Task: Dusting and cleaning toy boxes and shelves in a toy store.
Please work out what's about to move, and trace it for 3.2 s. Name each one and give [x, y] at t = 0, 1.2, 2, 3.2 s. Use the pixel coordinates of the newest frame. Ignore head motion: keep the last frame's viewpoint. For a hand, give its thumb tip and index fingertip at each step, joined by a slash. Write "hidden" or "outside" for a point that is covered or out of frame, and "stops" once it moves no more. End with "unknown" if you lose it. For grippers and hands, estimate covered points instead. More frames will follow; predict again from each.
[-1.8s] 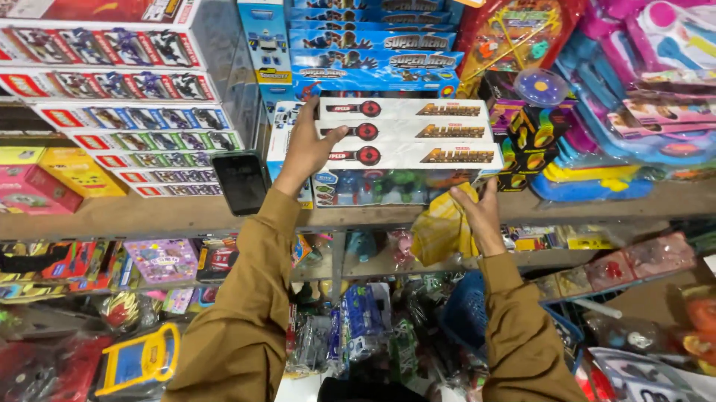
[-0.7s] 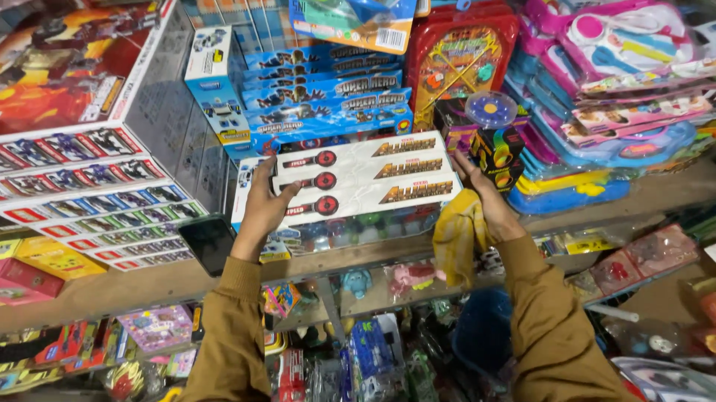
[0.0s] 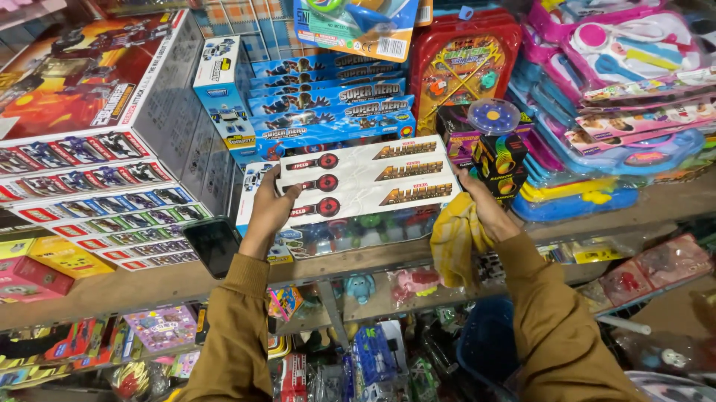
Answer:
stack of three white Alliance toy boxes: [365, 188] [412, 250] [549, 375] [508, 313]
yellow dusting cloth: [459, 240] [533, 341] outside [563, 344]
left hand: [300, 186]/[284, 166] [317, 256]/[294, 216] [478, 360]/[471, 329] [457, 338]/[445, 318]
right hand: [463, 168]/[440, 162] [565, 248]/[516, 217] outside/[640, 400] [549, 301]/[540, 307]

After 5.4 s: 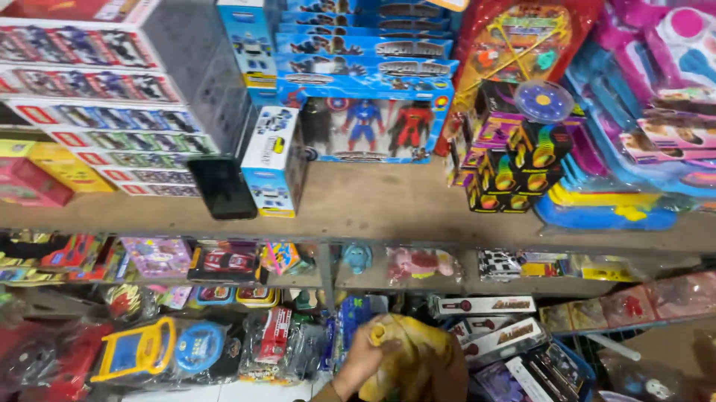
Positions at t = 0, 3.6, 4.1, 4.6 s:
yellow dusting cloth: [407, 355] hidden hidden [419, 343]
small blue and white robot toy box: [272, 159] outside outside outside
left hand: [406, 347]/[403, 322] outside outside [397, 318]/[391, 296]

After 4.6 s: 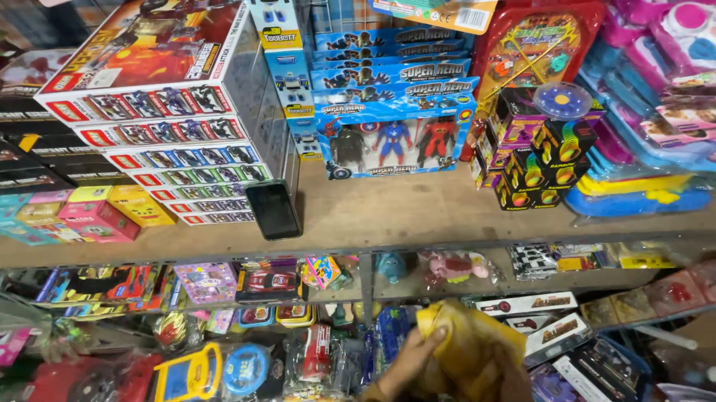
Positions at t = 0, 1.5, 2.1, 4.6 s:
yellow dusting cloth: [468, 348] [513, 386] outside [441, 339]
blue Super Hero figure box: [394, 136] [410, 170] outside [646, 344]
pair of blue Super Hero figure boxes: [392, 83] [392, 83] hidden [401, 118]
left hand: [442, 325]/[433, 303] [372, 203]/[338, 194] [411, 375]/[411, 339] [398, 128]/[385, 66]

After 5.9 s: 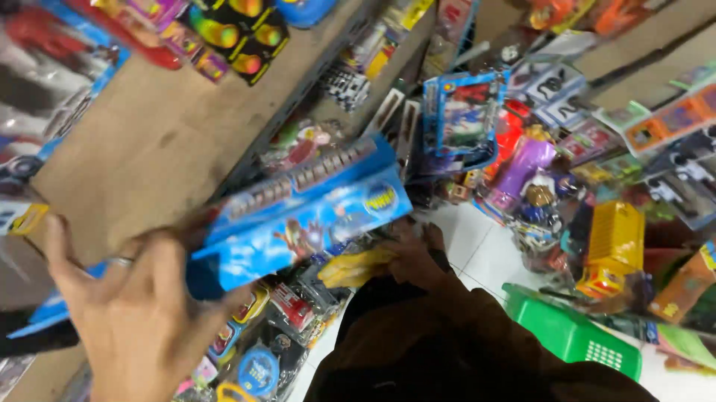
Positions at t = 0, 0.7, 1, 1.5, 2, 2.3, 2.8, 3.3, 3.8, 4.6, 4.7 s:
yellow dusting cloth: [356, 267] [436, 188] [459, 166] [494, 131] [486, 146] [482, 142] [483, 151] [473, 158] [405, 237] [101, 246] [118, 242]
pair of blue Super Hero figure boxes: [268, 229] [450, 179] [448, 140] [443, 141] [442, 132] [445, 127] [450, 132] [442, 142] stops
left hand: [241, 286]/[186, 243] [445, 150]/[437, 124] [430, 132]/[416, 118] [421, 145]/[401, 128] [427, 134]/[405, 109] [434, 131]/[423, 114] [436, 139]/[429, 123] [415, 153]/[404, 130] [386, 240]/[377, 237] [61, 272]/[16, 277] outside
right hand: [392, 264]/[376, 249] [483, 207]/[483, 201] [491, 164]/[493, 156] [502, 141]/[504, 129] [490, 160]/[493, 150] [489, 162]/[491, 150] [478, 165]/[481, 153] [488, 175]/[490, 164] [428, 221]/[419, 215] [188, 215]/[162, 198] [185, 221]/[159, 206]

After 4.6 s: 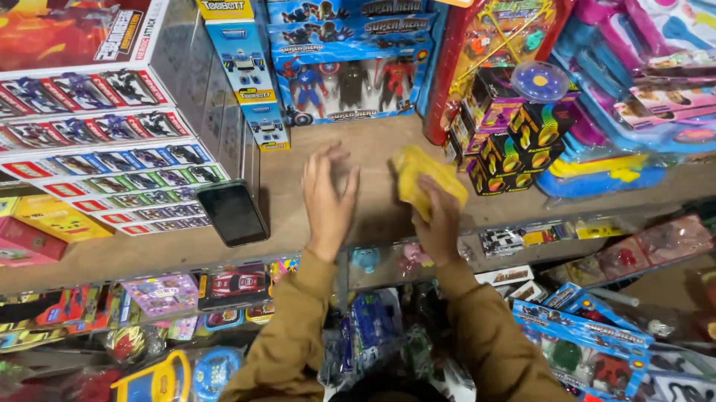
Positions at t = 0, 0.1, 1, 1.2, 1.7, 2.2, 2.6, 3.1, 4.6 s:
yellow dusting cloth: [425, 179] [404, 186] stops
bunch of three blue Super Hero figure boxes: [351, 69] [351, 69] [350, 59] [350, 60] [352, 75] [375, 116] [408, 156] [546, 376] [470, 366]
left hand: [355, 170]/[341, 150] [360, 120]/[347, 103] [358, 38]/[341, 16] [357, 45]/[342, 30] [356, 68]/[346, 59] [374, 89]/[369, 89] [381, 148]/[391, 134] [471, 338]/[472, 336] outside
right hand: [415, 206]/[421, 183] [393, 207]/[394, 184] [391, 211]/[395, 187] [391, 211]/[396, 190] [390, 209]/[394, 190] [396, 211]/[416, 182] [492, 245]/[530, 231] [586, 392]/[574, 351] [500, 336]/[485, 331]

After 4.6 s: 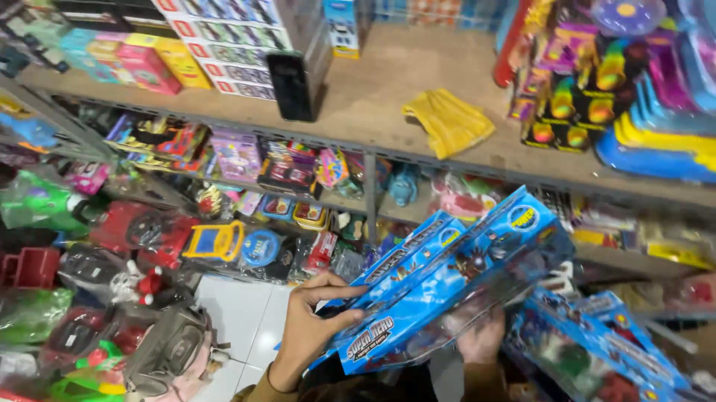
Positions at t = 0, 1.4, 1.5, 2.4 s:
bunch of three blue Super Hero figure boxes: [442, 288] outside outside outside
left hand: [361, 318]/[360, 289] outside outside [37, 85]/[48, 43]
right hand: [494, 294]/[480, 285] outside outside outside

